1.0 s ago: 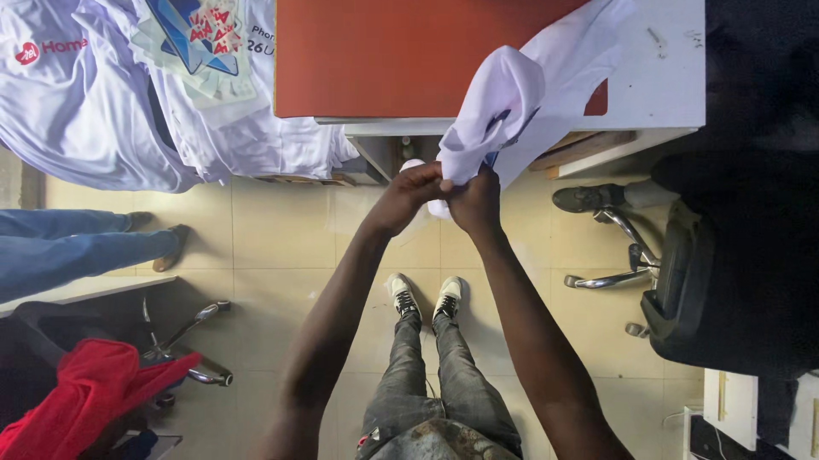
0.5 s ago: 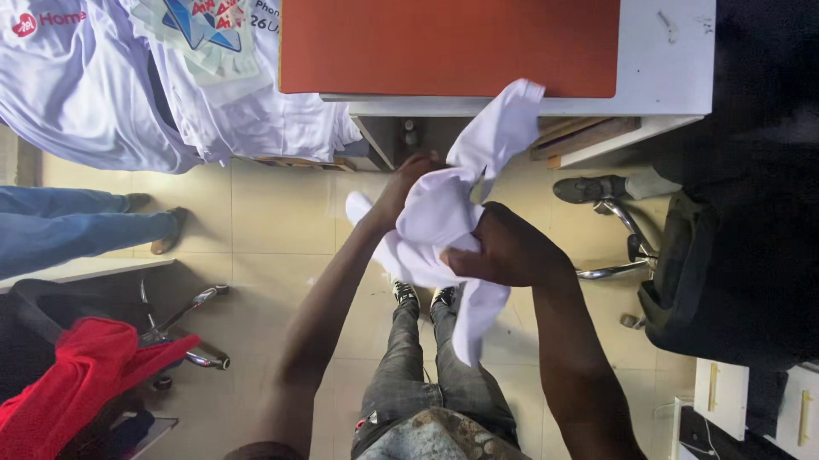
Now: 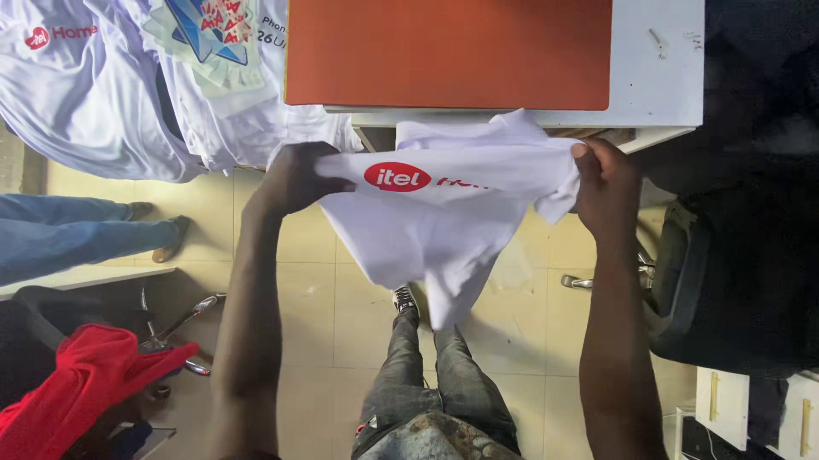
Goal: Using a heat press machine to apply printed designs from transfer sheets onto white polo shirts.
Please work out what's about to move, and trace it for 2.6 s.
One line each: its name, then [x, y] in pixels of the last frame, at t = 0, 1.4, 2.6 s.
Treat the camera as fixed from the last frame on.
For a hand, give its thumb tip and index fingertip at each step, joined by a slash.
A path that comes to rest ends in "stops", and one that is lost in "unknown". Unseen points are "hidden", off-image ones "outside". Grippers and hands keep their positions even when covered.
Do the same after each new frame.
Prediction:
white polo shirt with red logo: [442, 204] [463, 146] [439, 123]
left hand: [350, 183]/[340, 158] [340, 143]/[326, 145] [243, 110]/[248, 93]
right hand: [576, 148]/[567, 144] [618, 107]/[611, 111] [639, 124]/[634, 112]

